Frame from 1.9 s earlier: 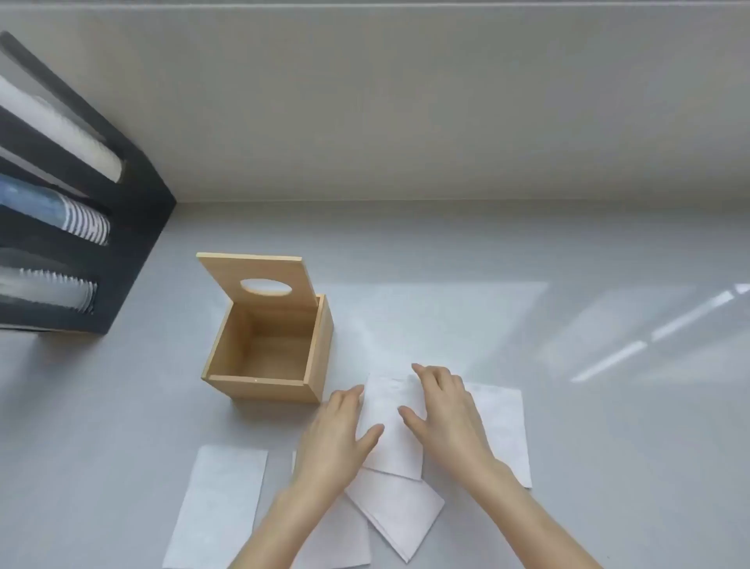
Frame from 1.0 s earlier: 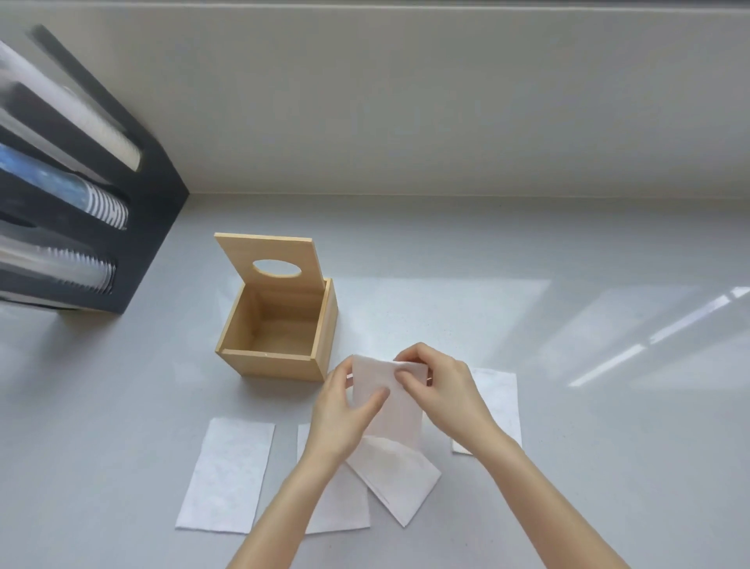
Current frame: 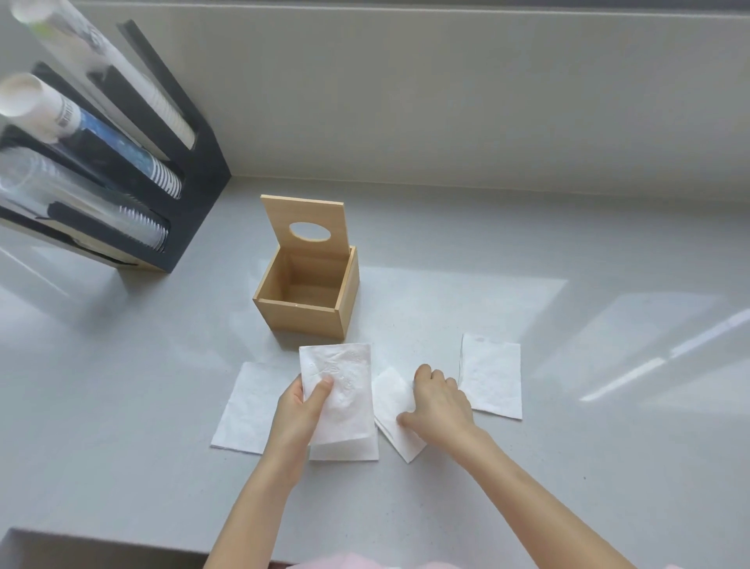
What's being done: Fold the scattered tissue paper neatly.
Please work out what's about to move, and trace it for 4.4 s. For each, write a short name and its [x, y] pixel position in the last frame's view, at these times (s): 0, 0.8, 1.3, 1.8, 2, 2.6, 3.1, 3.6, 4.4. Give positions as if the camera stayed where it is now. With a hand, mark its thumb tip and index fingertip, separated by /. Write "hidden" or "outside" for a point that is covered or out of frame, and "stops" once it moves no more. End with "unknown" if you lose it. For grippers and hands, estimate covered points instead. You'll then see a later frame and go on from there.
white folded tissue: [337, 393] [355, 393] [355, 378] [356, 373] [357, 376] [348, 383] hidden hidden hidden
white folded tissue: [400, 413] [407, 364] [394, 389] [393, 395] [394, 398] [387, 402] [358, 415] hidden hidden
white folded tissue: [491, 377] [491, 377] [491, 377] [491, 377] [491, 377] [467, 370] [394, 375] [366, 404] [276, 398]
white folded tissue: [346, 448] [346, 448] [346, 448] [346, 448] [346, 448] [346, 448] [346, 448] [350, 435] [357, 415]
left hand: [332, 373]/[344, 369] [351, 370]/[375, 361] [380, 379]/[395, 369] [384, 381]/[393, 372] [384, 383]/[391, 374] [376, 387]/[386, 382] [363, 381]/[386, 376] [358, 391]/[373, 387] [272, 386]/[286, 377]
right hand: [406, 407]/[417, 386] [413, 367]/[409, 362] [399, 392]/[393, 377] [464, 368]/[477, 359] [493, 378]/[524, 374] [487, 376]/[487, 369] [402, 380]/[398, 372] [378, 412]/[378, 407] [361, 402]/[384, 390]

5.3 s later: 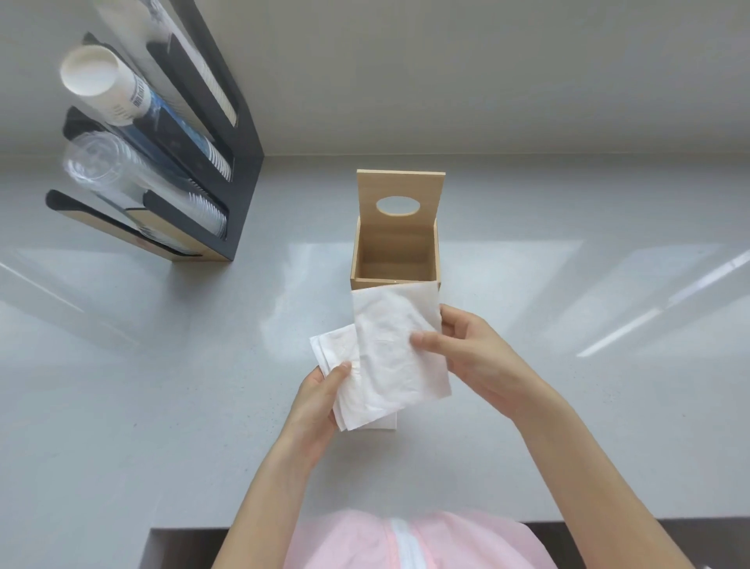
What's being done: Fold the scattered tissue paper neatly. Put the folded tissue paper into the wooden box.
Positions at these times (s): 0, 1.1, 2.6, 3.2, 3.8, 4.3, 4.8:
white folded tissue: [398, 350] [319, 377] hidden hidden hidden hidden hidden
white folded tissue: [377, 422] [377, 422] [336, 379] [337, 386] [336, 354] [394, 332] [413, 244]
left hand: [353, 359]/[367, 352] [311, 368]/[323, 358] [322, 362]/[349, 358] [330, 367]/[353, 362] [330, 347]/[345, 329] [353, 312]/[363, 311] [375, 233]/[374, 237]
right hand: [405, 339]/[396, 323] [377, 360]/[389, 337] [354, 348]/[350, 346] [354, 359]/[353, 353] [362, 368]/[365, 362] [428, 340]/[425, 335] [447, 239]/[450, 228]

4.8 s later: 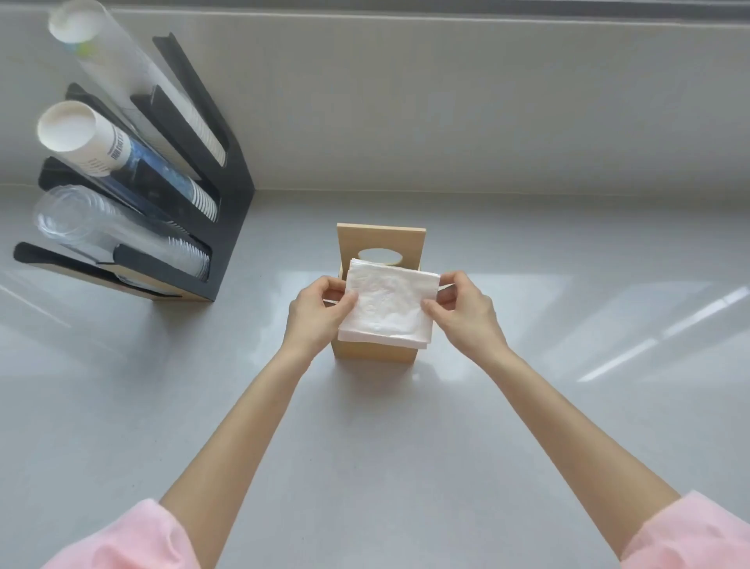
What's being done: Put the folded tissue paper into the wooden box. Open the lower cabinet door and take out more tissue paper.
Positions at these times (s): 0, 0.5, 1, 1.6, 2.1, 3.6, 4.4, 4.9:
white folded tissue: [389, 304] [380, 304] [379, 316] [381, 321] [376, 330] hidden hidden hidden
left hand: [353, 288]/[352, 290] [342, 291]/[342, 289] [342, 308]/[348, 321] [348, 306]/[350, 306] [347, 395]/[340, 345] outside outside outside
right hand: [426, 295]/[430, 284] [421, 292]/[411, 289] [418, 307]/[405, 305] [416, 308]/[404, 289] [400, 413]/[417, 352] outside outside outside

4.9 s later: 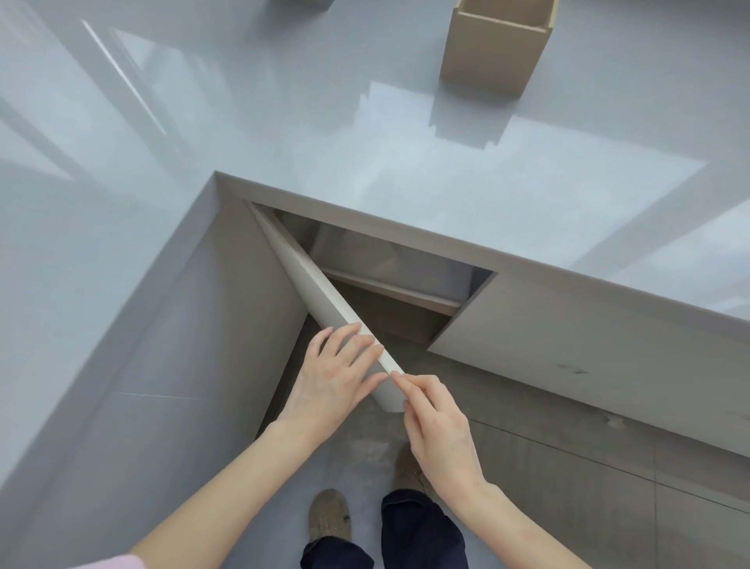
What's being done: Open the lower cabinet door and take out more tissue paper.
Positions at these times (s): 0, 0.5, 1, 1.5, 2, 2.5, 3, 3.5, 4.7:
white cabinet door: [322, 303] [263, 342] [241, 347] [253, 293] stops
stack of white tissues: hidden [361, 250] [361, 250] [361, 250] [361, 250] [361, 250] [361, 250] [364, 249] [347, 278]
left hand: [378, 368]/[370, 351] [272, 414]/[271, 404] [231, 423]/[239, 406] [317, 344]/[311, 314] [362, 286]/[347, 256] [359, 265]/[345, 256] [361, 253]/[355, 259] [364, 250]/[366, 258] [342, 273]/[361, 274]
right hand: [406, 407]/[390, 375] [263, 487]/[270, 430] [208, 497]/[227, 438] [332, 375]/[351, 329] [383, 310]/[397, 269] [377, 291]/[389, 260] [385, 249]/[398, 240] [375, 257]/[397, 244] [352, 295]/[364, 274]

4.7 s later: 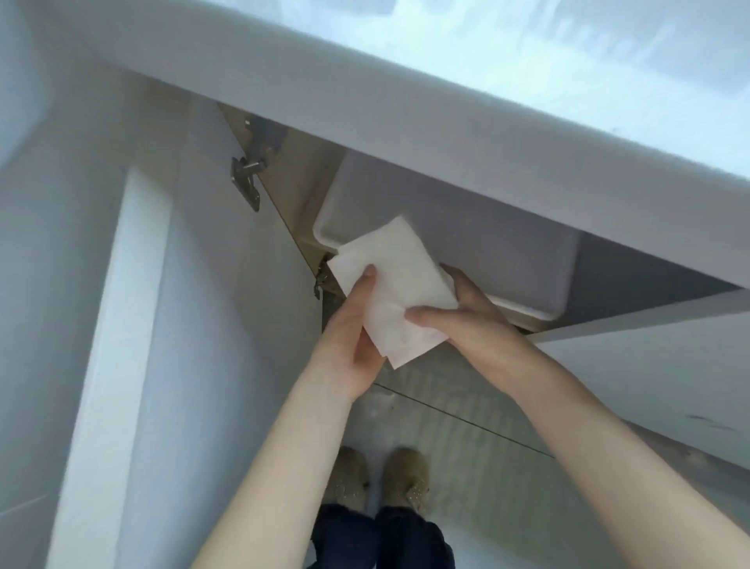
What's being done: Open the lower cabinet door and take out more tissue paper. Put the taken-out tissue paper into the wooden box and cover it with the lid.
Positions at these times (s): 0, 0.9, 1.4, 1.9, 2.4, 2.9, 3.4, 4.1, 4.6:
stack of white tissues: [394, 290] hidden hidden hidden hidden hidden hidden hidden outside

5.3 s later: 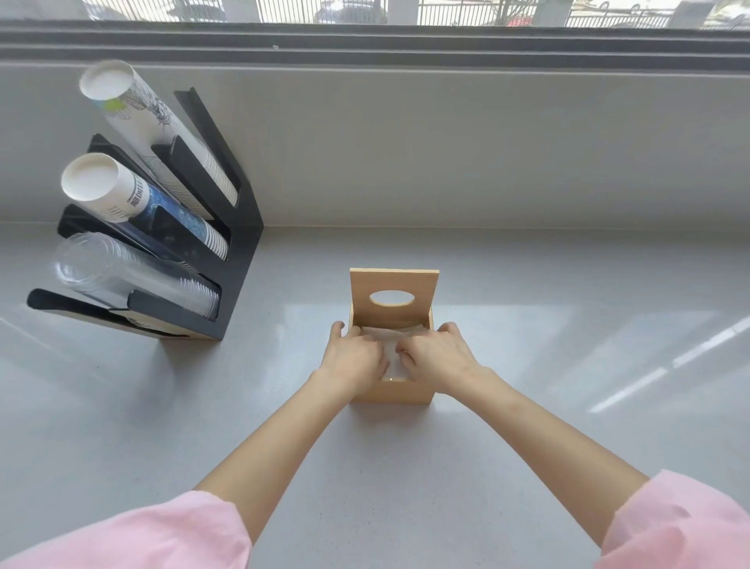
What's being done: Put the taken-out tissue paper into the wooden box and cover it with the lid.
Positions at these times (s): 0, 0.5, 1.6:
wooden box lid with oval hole: [393, 294] [393, 294] [392, 333]
left hand: [372, 350]/[368, 358] [371, 329]/[378, 322] [362, 367]/[370, 359]
right hand: [414, 346]/[421, 366] [413, 325]/[401, 323] [427, 365]/[413, 346]

